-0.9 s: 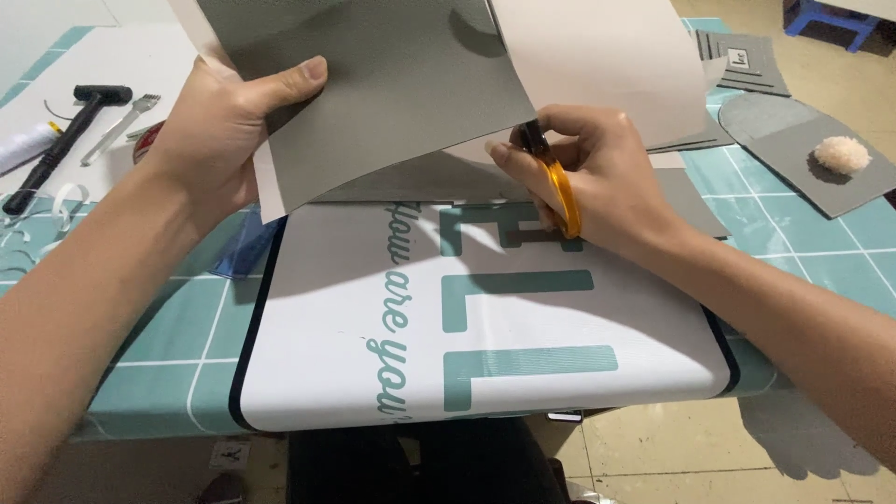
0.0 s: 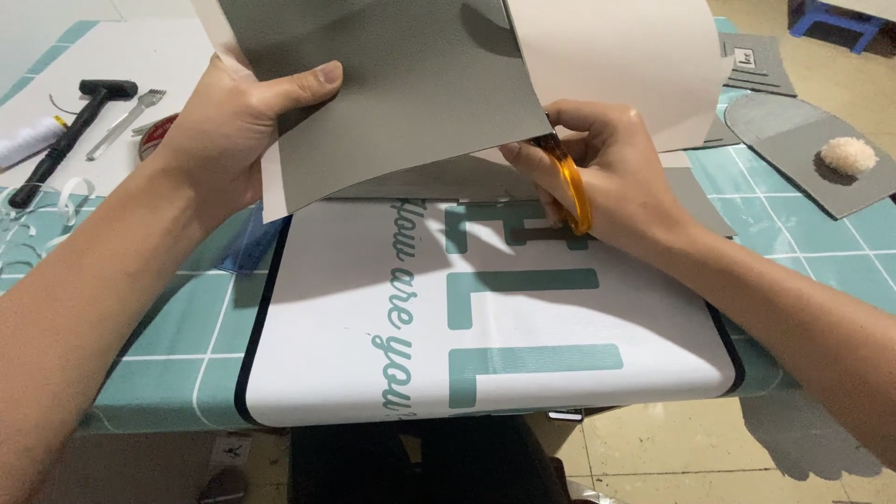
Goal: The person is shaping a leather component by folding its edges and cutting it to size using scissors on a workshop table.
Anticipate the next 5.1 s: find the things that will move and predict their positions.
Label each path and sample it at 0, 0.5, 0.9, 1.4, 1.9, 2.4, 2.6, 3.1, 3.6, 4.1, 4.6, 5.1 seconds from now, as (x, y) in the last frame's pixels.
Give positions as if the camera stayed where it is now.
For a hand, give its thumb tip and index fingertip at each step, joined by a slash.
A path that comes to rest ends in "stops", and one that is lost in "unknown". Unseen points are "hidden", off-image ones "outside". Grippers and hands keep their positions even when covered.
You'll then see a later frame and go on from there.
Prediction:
grey leather panel with cream backing sheet: (455, 67) (457, 64) (462, 68) (468, 69) (469, 69) (465, 67) (454, 61) (443, 52) (448, 45) (447, 59) (448, 54) (459, 55)
orange-handled scissors: (554, 151) (561, 154) (561, 157) (563, 158) (559, 158) (555, 152) (547, 136) (539, 164) (546, 135) (553, 140) (546, 135) (555, 140)
left hand: (347, 70)/(348, 52) (351, 77)/(347, 85) (355, 80)/(344, 95) (361, 84)/(343, 109) (362, 80)/(350, 93) (358, 81)/(363, 63) (326, 31)/(360, 42) (304, 32)/(339, 27) (344, 64)/(337, 28) (364, 88)/(355, 60) (371, 61)/(352, 40) (383, 60)/(367, 56)
right hand: (508, 150)/(520, 169) (514, 152)/(513, 160) (512, 158)/(507, 152) (515, 150)/(510, 149) (511, 156)/(507, 141) (514, 152)/(500, 137) (532, 166)/(521, 153) (516, 181)/(514, 158) (515, 165)/(493, 129) (502, 158)/(492, 119) (512, 156)/(491, 119) (503, 150)/(496, 125)

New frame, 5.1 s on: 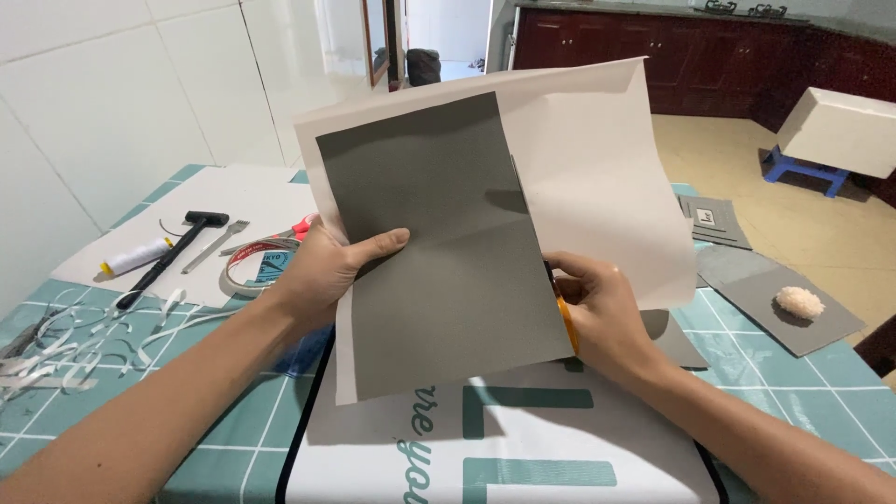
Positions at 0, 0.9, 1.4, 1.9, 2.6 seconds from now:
grey leather panel with cream backing sheet: (483, 228) (489, 237) (488, 238) (496, 249) (500, 259)
left hand: (430, 230)/(417, 225) (430, 239)/(416, 224) (432, 238)/(416, 221) (443, 244)/(430, 227) (442, 255)/(433, 240)
right hand: (514, 292)/(509, 272) (510, 295)/(504, 273) (519, 298)/(504, 271) (516, 279)/(513, 270) (515, 267)/(516, 269)

